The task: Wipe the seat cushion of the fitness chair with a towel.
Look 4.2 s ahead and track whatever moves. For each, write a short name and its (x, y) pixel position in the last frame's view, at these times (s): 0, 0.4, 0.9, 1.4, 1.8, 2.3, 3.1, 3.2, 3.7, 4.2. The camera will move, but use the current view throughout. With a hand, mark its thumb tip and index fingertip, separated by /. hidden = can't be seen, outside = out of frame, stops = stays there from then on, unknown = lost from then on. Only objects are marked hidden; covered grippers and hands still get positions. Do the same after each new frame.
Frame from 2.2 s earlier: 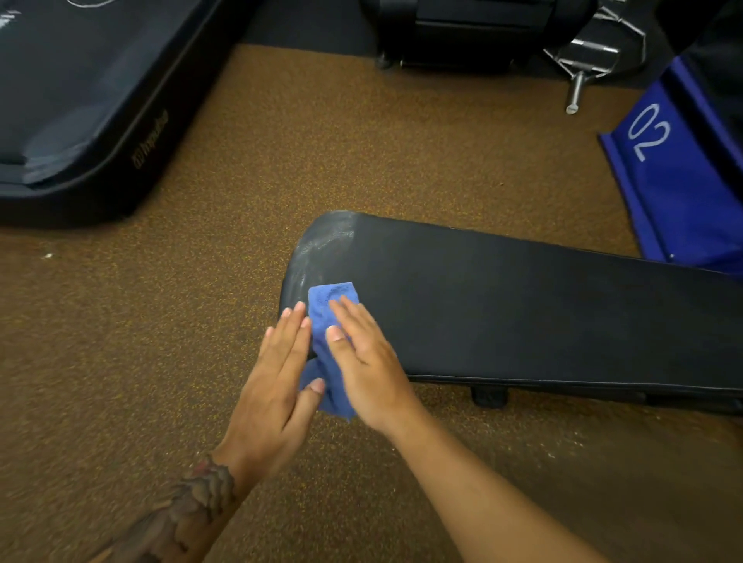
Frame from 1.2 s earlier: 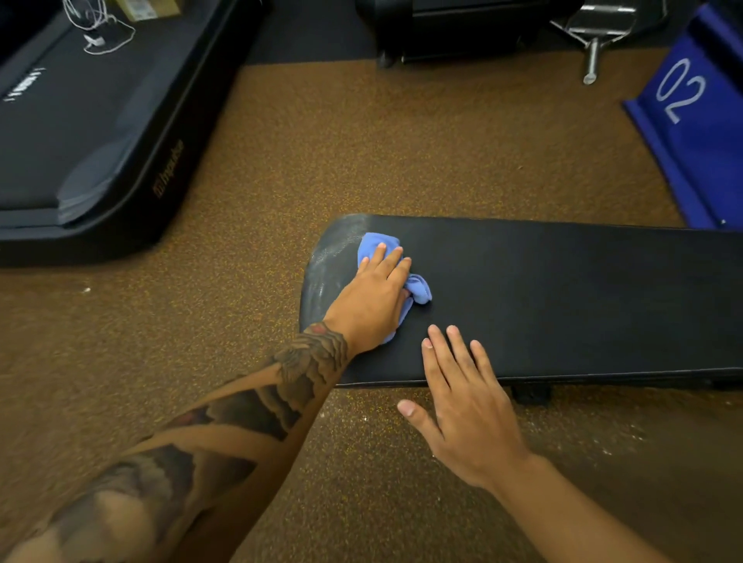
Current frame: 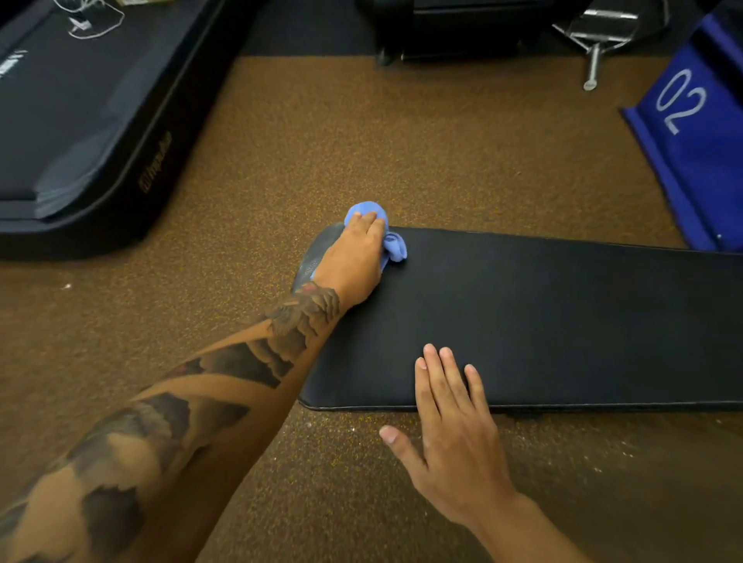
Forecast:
blue towel: (369, 234) (394, 252) (380, 297) (343, 274) (382, 275) (374, 356) (375, 320) (366, 298) (389, 306) (368, 317)
left hand: (375, 251)/(378, 230) (396, 276)/(404, 245) (382, 326)/(392, 286) (351, 297)/(350, 260) (381, 299)/(389, 258) (385, 404)/(389, 347) (391, 343)/(392, 300) (376, 323)/(374, 279) (401, 334)/(401, 295) (381, 346)/(382, 305)

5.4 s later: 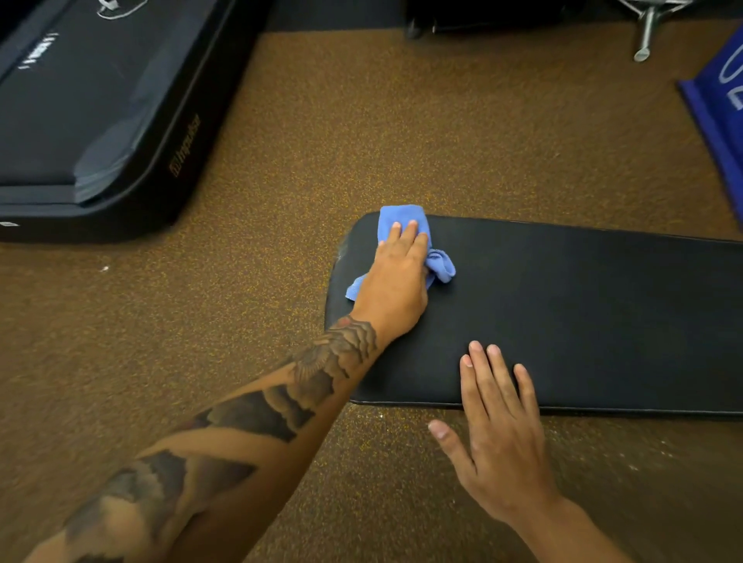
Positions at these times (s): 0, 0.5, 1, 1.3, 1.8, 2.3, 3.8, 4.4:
blue towel: (403, 251) (388, 262) (397, 251) (390, 261) (409, 241) (402, 254) (365, 303) (440, 329)
left hand: (423, 269)/(419, 230) (322, 281)/(303, 256) (338, 322)/(329, 291) (342, 338)/(322, 292) (342, 338)/(322, 294) (343, 337)/(322, 294) (332, 325)/(339, 299) (334, 329)/(330, 296)
right hand: (437, 414)/(466, 360) (404, 315)/(433, 276) (375, 268)/(387, 230) (372, 288)/(384, 256) (389, 264)/(401, 246) (405, 274)/(399, 258) (350, 337)/(355, 304) (415, 360)/(423, 318)

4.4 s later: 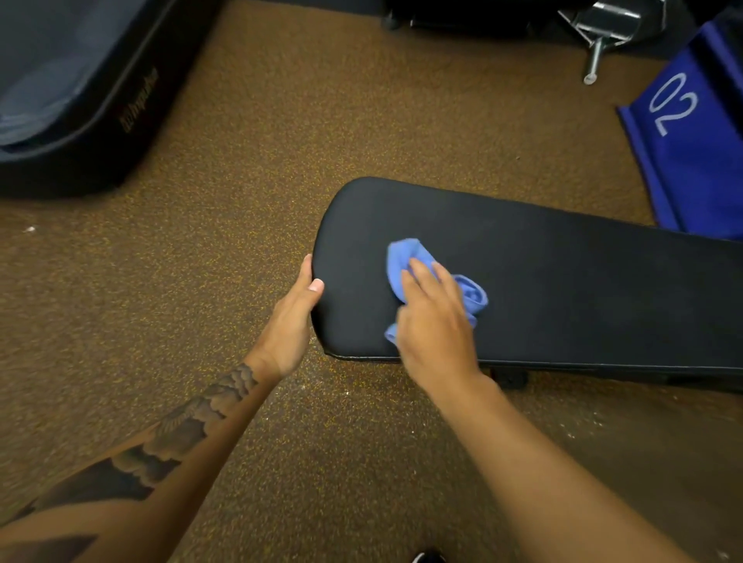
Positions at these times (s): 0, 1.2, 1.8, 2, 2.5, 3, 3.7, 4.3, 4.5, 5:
blue towel: (427, 288) (453, 299) (386, 276) (447, 226) (371, 303) (361, 276) (364, 288) (383, 298) (377, 295) (375, 286)
left hand: (323, 283)/(314, 256) (324, 282)/(314, 254) (325, 281)/(323, 253) (327, 280)/(326, 250) (320, 282)/(318, 253) (323, 283)/(328, 259) (327, 282)/(336, 257) (364, 313)/(381, 245) (361, 308)/(385, 254) (348, 285)/(388, 258)
right hand: (402, 318)/(409, 280) (450, 313)/(445, 287) (392, 291)/(378, 272) (446, 239)/(440, 222) (371, 327)/(359, 300) (355, 292)/(347, 278) (367, 305)/(349, 288) (382, 330)/(402, 271) (376, 326)/(397, 271) (395, 336)/(395, 279)

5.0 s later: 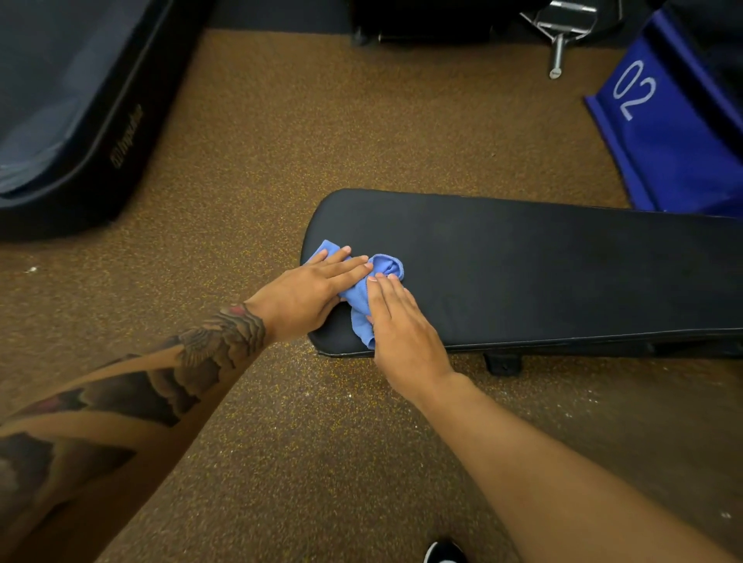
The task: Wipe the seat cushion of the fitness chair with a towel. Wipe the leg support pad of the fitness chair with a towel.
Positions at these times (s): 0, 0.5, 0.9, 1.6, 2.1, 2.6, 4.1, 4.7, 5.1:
blue towel: (359, 288) (382, 262) (498, 153) hidden hidden hidden outside outside outside
left hand: (335, 289)/(368, 261) (338, 256)/(390, 228) (422, 141)/(520, 86) unknown
right hand: (383, 332)/(377, 280) (399, 307)/(399, 240) (512, 232)/(536, 117) unknown

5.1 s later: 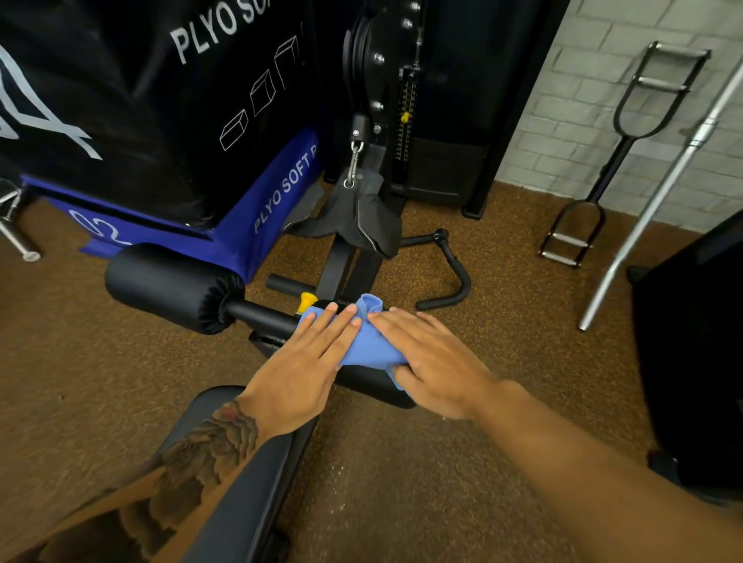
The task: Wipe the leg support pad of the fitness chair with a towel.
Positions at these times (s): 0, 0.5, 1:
left hand: (334, 365)/(353, 317) (364, 348)/(373, 309) (366, 347)/(371, 307)
right hand: (395, 361)/(373, 314) (389, 366)/(386, 327) (384, 362)/(386, 320)

